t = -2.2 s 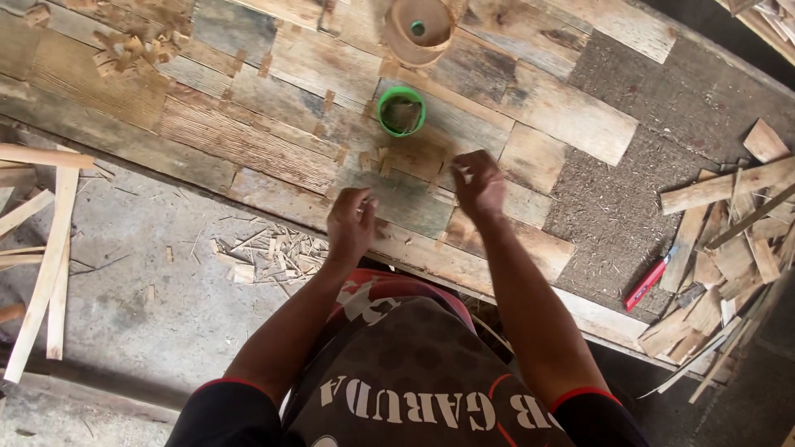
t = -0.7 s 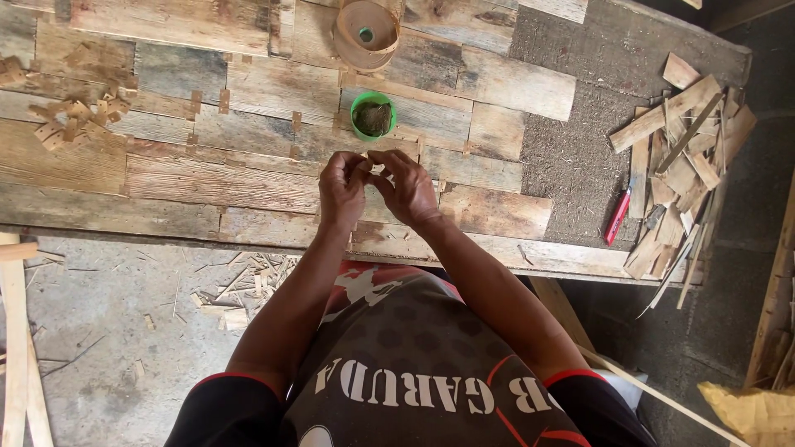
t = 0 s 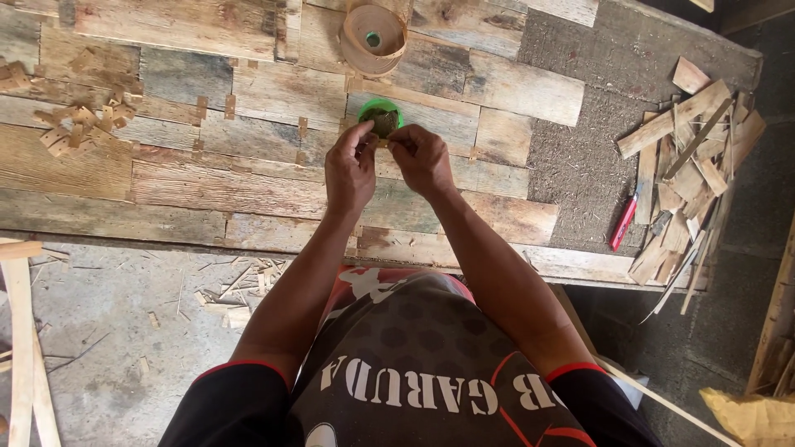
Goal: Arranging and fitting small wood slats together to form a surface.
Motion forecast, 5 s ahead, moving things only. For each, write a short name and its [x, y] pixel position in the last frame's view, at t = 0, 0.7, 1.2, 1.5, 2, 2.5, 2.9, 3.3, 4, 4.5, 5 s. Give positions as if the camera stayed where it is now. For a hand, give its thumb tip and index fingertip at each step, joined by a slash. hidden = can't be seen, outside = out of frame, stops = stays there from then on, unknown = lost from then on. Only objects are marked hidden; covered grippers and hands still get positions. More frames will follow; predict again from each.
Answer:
small brown paper tape strip: [383, 143] [388, 130] [394, 131] [392, 129] [392, 130] [385, 127] [383, 129] [401, 130] [507, 128] [515, 109] [507, 110]
left hand: [374, 141]/[372, 123] [389, 124]/[352, 120] [383, 121]/[350, 123] [376, 117]/[350, 107] [380, 125]/[374, 105] [376, 124]/[369, 108] [374, 127]/[362, 110] [392, 134]/[389, 130] [501, 134]/[493, 127] [494, 137]/[505, 119] [495, 133]/[502, 114]
right hand: [393, 145]/[393, 142] [397, 128]/[409, 112] [406, 132]/[421, 118] [403, 127]/[415, 108] [401, 126]/[411, 105] [386, 127]/[406, 121] [393, 123]/[404, 122] [413, 120]/[411, 125] [519, 124]/[515, 129] [520, 102]/[523, 104] [513, 100]/[515, 103]

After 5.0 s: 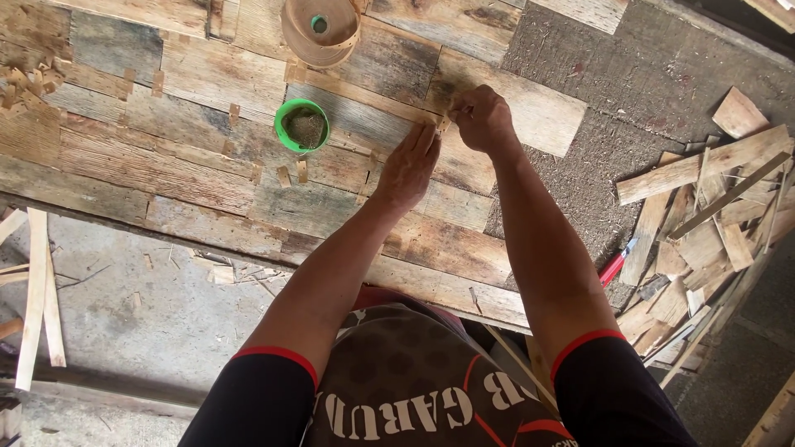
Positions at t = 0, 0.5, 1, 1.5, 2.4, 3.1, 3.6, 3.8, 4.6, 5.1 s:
small brown paper tape strip: [443, 124] [441, 126] [440, 128] [439, 126] [441, 129] [439, 124] [435, 125] [426, 125] [384, 128] [384, 128]
small brown paper tape strip: [302, 171] [302, 171] [302, 171] [302, 171] [302, 171] [302, 171] [302, 171] [302, 171] [288, 162] [264, 174]
left hand: [422, 151]/[433, 129] [419, 153]/[431, 133] [417, 152]/[428, 131] [419, 149]/[434, 124] [425, 150]/[432, 129] [415, 153]/[432, 129] [405, 160]/[430, 115] [409, 159]/[426, 111] [222, 242]/[208, 230] [219, 222]/[223, 209]
right hand: [451, 113]/[455, 116] [449, 120]/[450, 119] [447, 120]/[447, 118] [445, 121]/[448, 120] [456, 112]/[457, 111] [447, 113]/[461, 110] [440, 135]/[454, 109] [438, 142]/[453, 107] [279, 174]/[273, 158] [242, 176]/[250, 177]

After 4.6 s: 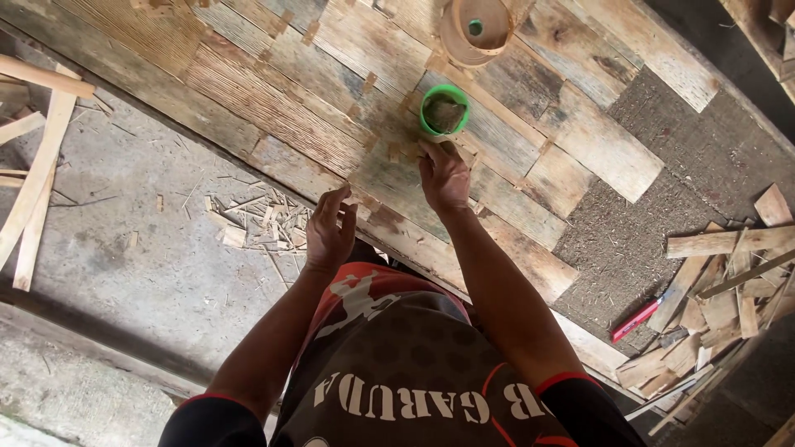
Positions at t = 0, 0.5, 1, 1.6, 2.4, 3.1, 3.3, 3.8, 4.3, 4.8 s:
small brown paper tape strip: [421, 150] [405, 153] [419, 141] [436, 122] [439, 125] [439, 118] [440, 121] [433, 119] [434, 127] [480, 154]
left hand: [353, 202]/[348, 186] [362, 183]/[363, 172] [412, 130]/[414, 131] [426, 118]/[428, 116] [439, 117]/[406, 108] [430, 110]/[412, 87] [428, 113]/[418, 85] [423, 112]/[414, 83] [422, 126]/[412, 99] [479, 152]/[476, 140]
right hand: [421, 157]/[421, 141] [400, 147]/[405, 151] [417, 148]/[421, 137] [446, 127]/[448, 127] [447, 129]/[467, 120] [454, 121]/[469, 108] [454, 121]/[468, 107] [436, 118]/[466, 110] [463, 113]/[472, 111] [498, 153]/[500, 154]

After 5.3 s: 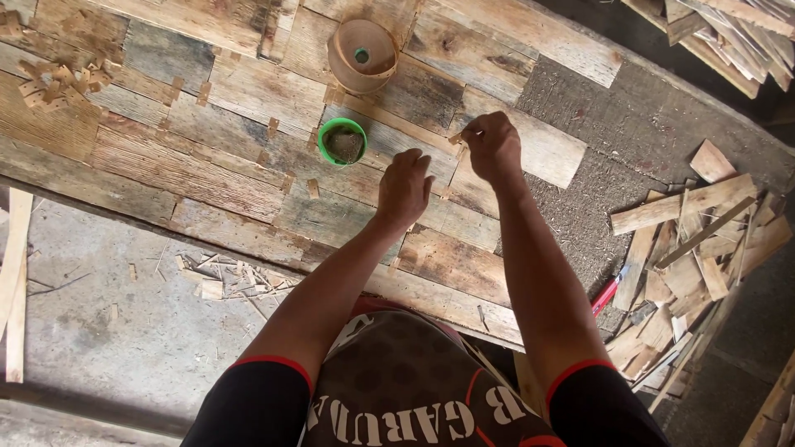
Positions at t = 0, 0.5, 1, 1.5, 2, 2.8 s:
left hand: [434, 170]/[426, 157] [430, 165]/[438, 139] [439, 163]/[448, 132] [439, 160]/[444, 130] stops
right hand: [465, 131]/[468, 137] [457, 131]/[462, 131] [453, 130]/[460, 129] [454, 130]/[461, 131] [456, 123]/[472, 119] [447, 135]/[472, 110]

